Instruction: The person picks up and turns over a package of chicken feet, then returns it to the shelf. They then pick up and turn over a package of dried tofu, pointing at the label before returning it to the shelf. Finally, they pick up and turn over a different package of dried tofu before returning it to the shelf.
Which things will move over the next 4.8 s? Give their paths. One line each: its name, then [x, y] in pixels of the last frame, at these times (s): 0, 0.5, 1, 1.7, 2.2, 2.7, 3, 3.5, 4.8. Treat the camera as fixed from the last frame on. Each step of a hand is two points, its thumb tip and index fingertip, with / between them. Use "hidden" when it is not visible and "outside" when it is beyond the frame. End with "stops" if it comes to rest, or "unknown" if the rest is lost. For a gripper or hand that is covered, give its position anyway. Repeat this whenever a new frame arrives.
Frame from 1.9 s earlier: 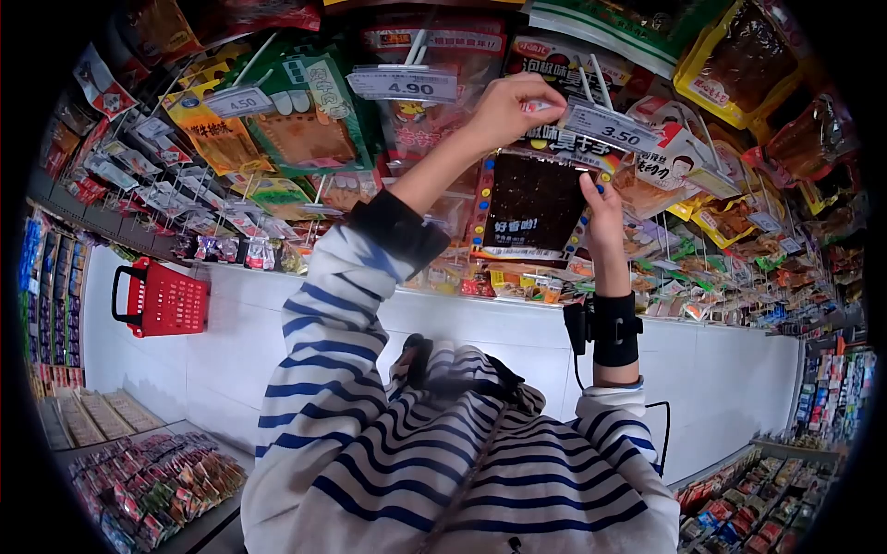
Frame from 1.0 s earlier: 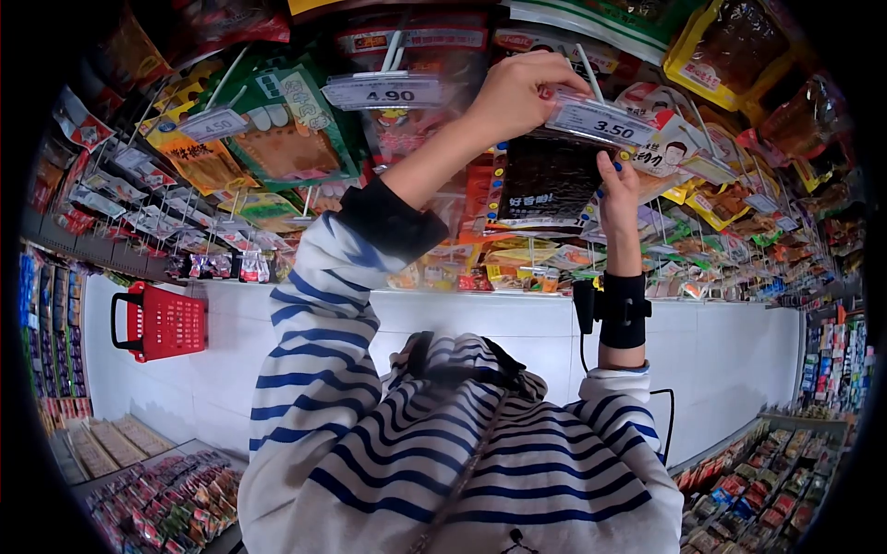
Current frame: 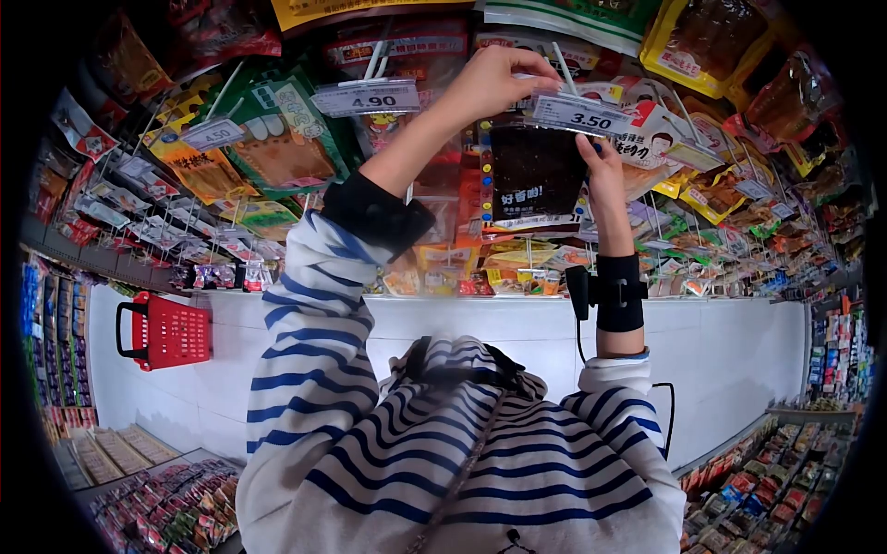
black dried tofu packet with colorful dotted border: [536, 163] [524, 129] [523, 118] [520, 119] [520, 119] [520, 119] [520, 119] [517, 122] [528, 142]
left hand: [549, 85]/[550, 78] [540, 58]/[535, 53] [539, 60]/[535, 52] [495, 79]/[509, 52] [476, 246]/[466, 218] [474, 348]/[468, 330] [461, 362]/[458, 347] [458, 362]/[457, 349] [464, 365]/[465, 355]
right hand: [580, 137]/[573, 130] [561, 115]/[564, 103] [558, 120]/[557, 112] [555, 177]/[563, 162] [571, 235]/[565, 218] [538, 266]/[529, 253] [537, 184]/[526, 178] [529, 169]/[521, 168] [535, 193]/[534, 186]

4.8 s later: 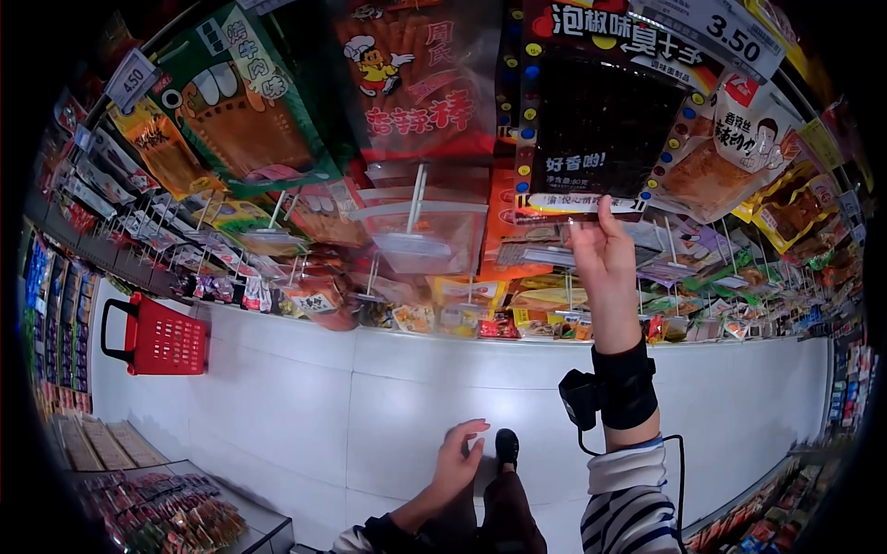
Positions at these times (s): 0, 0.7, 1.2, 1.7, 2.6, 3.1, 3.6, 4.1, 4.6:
left hand: [480, 440]/[483, 427] [474, 442]/[476, 429] [491, 459]/[493, 444] [505, 491]/[506, 471] [717, 441]/[728, 411] [741, 421]/[750, 394] [789, 406]/[803, 375] unknown
right hand: [602, 200]/[598, 191] [613, 212]/[603, 202] [653, 336]/[635, 293] [692, 453]/[687, 411] [852, 355]/[852, 344] [830, 348]/[830, 340] [786, 351]/[782, 349] [783, 363]/[778, 360] [785, 358]/[782, 353]

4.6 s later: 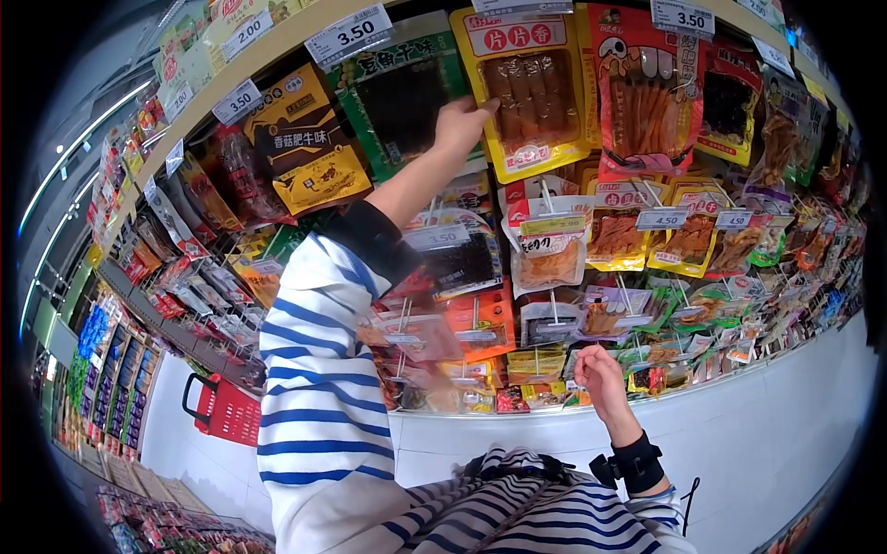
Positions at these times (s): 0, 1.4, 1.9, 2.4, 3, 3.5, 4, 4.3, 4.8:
yellow dried tofu packet with red and white label: [527, 91] [538, 104] [542, 262] [543, 350] [534, 351] [538, 352] [534, 350] stops
left hand: [496, 104]/[485, 99] [496, 112]/[497, 110] [482, 264]/[498, 255] [488, 380]/[495, 366] [495, 379]/[497, 368] [499, 387]/[500, 374] [495, 384]/[497, 369] [490, 385]/[494, 371] [482, 369]/[488, 358]
right hand: [590, 358]/[584, 356] [595, 384]/[589, 382] [620, 355]/[600, 350] [590, 379]/[582, 359] [602, 365]/[613, 331] [571, 388]/[538, 343] [575, 384]/[549, 336] [579, 380]/[553, 333] [594, 368]/[586, 342]

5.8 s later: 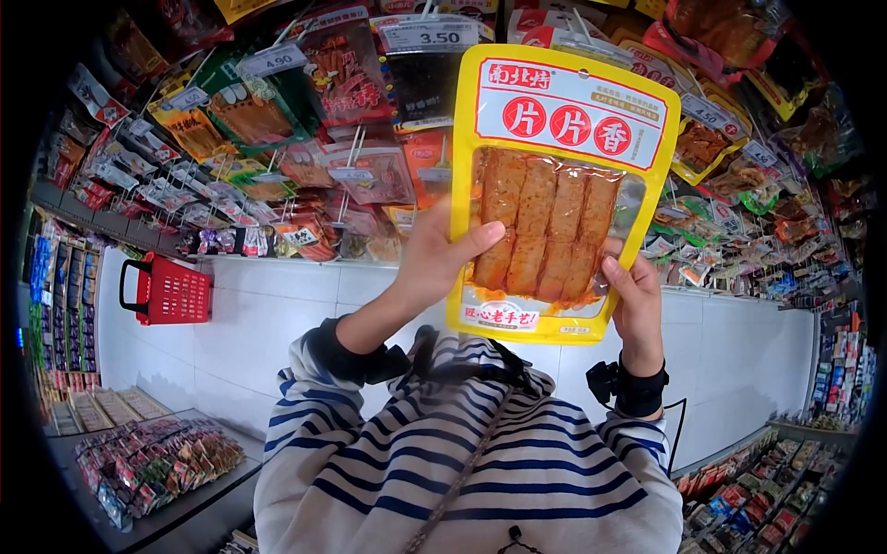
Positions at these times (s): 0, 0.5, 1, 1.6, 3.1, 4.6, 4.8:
yellow dried tofu packet with red and white label: [553, 201] [584, 176] outside outside outside outside outside
left hand: [496, 230]/[495, 206] [524, 208]/[517, 169] unknown
right hand: [608, 261]/[593, 244] [692, 143]/[669, 120] unknown

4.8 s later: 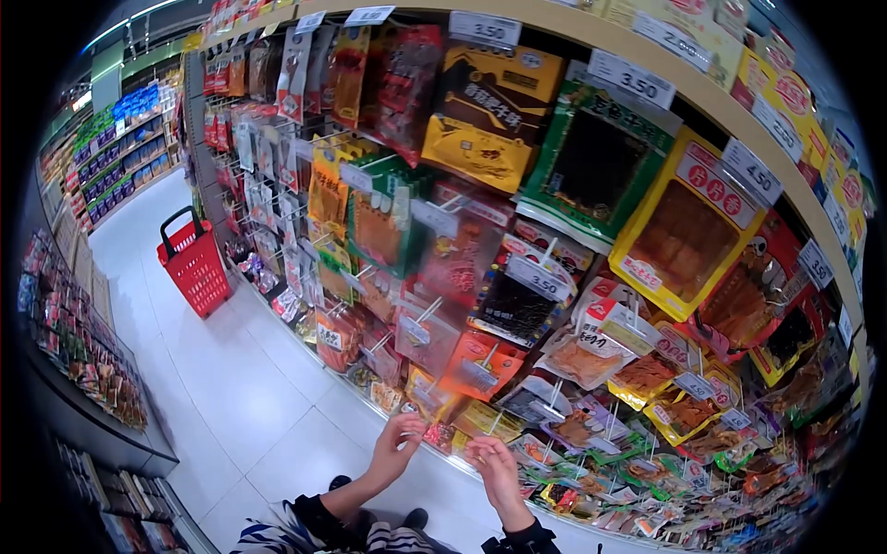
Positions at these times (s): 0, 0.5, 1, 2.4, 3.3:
left hand: [420, 438]/[415, 417] [296, 393]/[296, 376] [279, 369]/[282, 356] [340, 192]/[343, 178] [347, 203]/[351, 202]
right hand: [483, 450]/[478, 441] [369, 410]/[365, 404] [334, 379]/[331, 373] [399, 214]/[413, 208] [390, 228]/[397, 226]

